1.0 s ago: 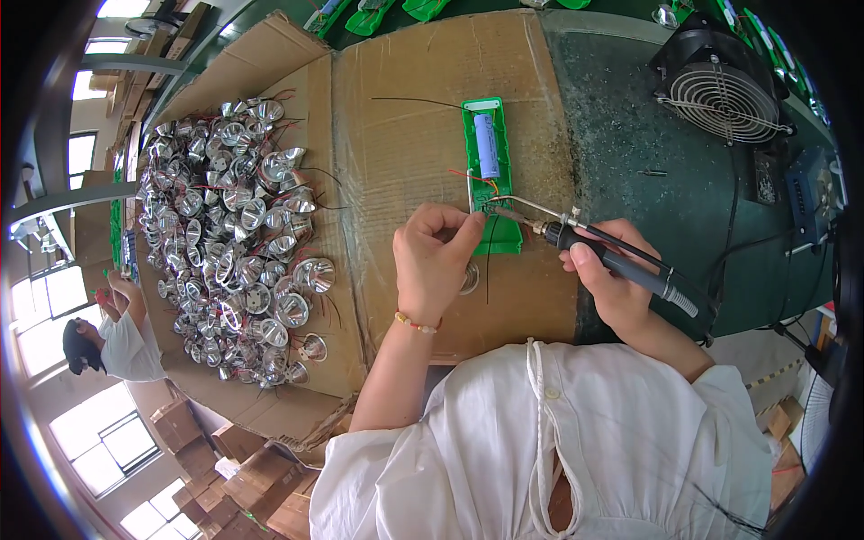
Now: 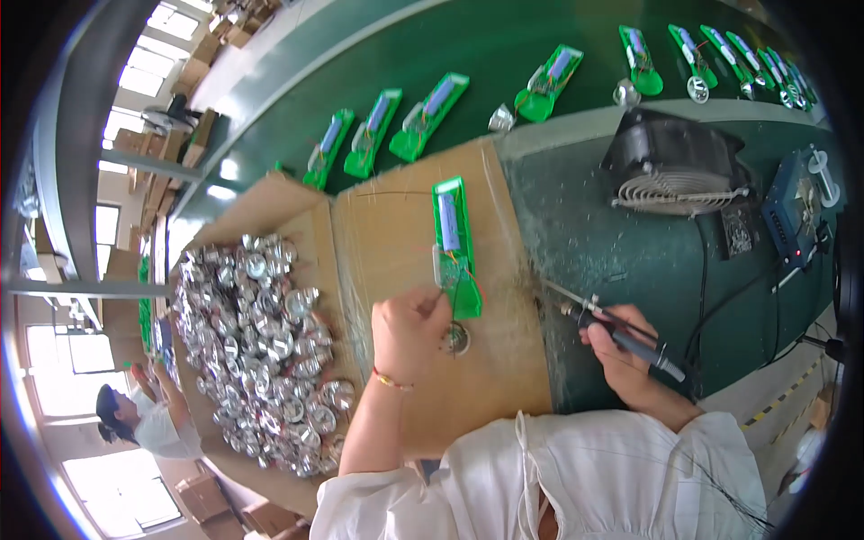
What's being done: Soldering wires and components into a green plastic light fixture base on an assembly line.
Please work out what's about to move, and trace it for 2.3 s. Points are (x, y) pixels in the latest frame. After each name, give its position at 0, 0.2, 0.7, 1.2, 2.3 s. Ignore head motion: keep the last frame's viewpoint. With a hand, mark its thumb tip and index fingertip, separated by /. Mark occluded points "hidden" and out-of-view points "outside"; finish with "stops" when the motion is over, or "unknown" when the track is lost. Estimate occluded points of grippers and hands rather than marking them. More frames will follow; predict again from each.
soldering iron with solder feeder: (621, 337) (615, 334) (612, 344) (619, 316) (566, 362)
green plastic light base with battery: (455, 247) (471, 137) (506, 67) (506, 67) hidden
green plastic light base with battery: (429, 117) (429, 117) (429, 117) (464, 267) (461, 302)
silver reflector cup with wires: (455, 339) (455, 234) (480, 118) (480, 118) hidden
left hand: (446, 299)/(445, 305) (452, 182)/(447, 191) (451, 95)/(433, 67) (467, 308)/(437, 263) (454, 346)/(450, 345)
right hand: (591, 325)/(598, 316) (587, 329)/(596, 318) (584, 346)/(597, 331) (604, 312)/(603, 300) (539, 356)/(544, 343)

